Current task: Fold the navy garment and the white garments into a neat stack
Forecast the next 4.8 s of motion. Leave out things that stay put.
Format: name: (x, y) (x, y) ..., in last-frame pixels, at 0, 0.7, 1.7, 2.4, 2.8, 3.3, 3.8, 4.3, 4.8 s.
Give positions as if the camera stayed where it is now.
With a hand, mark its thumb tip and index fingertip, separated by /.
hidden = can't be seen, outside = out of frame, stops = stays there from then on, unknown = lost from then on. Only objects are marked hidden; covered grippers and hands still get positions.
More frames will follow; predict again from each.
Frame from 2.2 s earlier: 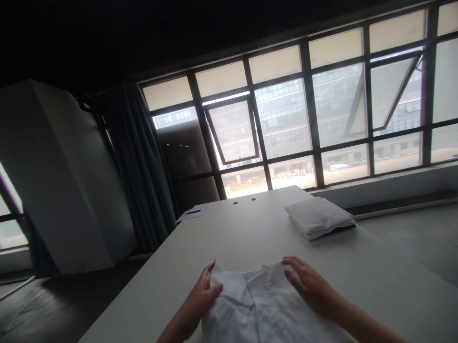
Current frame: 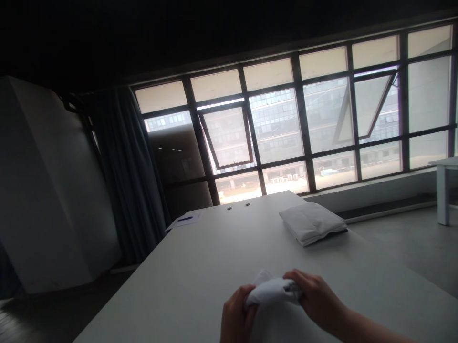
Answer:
white T-shirt: (276, 305) (305, 217) stops
left hand: (256, 299)/(256, 291) (253, 298)/(248, 280) (258, 293)/(254, 275) stops
right hand: (297, 293)/(283, 283) (312, 203)/(315, 205) (262, 289)/(262, 271) unknown

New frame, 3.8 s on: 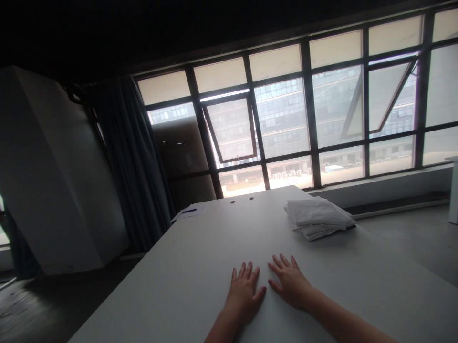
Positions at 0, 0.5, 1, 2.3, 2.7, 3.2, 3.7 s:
white T-shirt: (316, 214) (316, 214) (313, 212) (275, 292) (290, 282) (288, 290) (273, 282)

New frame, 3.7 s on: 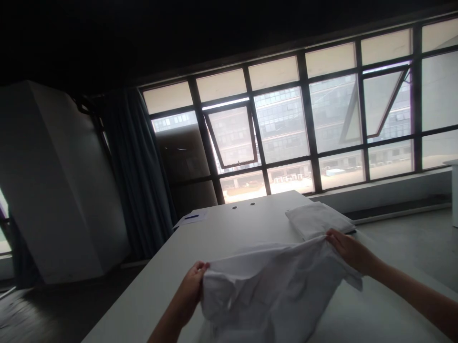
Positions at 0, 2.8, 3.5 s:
white T-shirt: (276, 286) (187, 264) (187, 264)
white collared shirt: (317, 217) (310, 254) (270, 288)
left hand: (212, 264)/(208, 272) (247, 287)/(238, 256) (215, 272)/(214, 262)
right hand: (326, 240)/(327, 243) (304, 201)/(316, 208) (314, 305)/(301, 300)

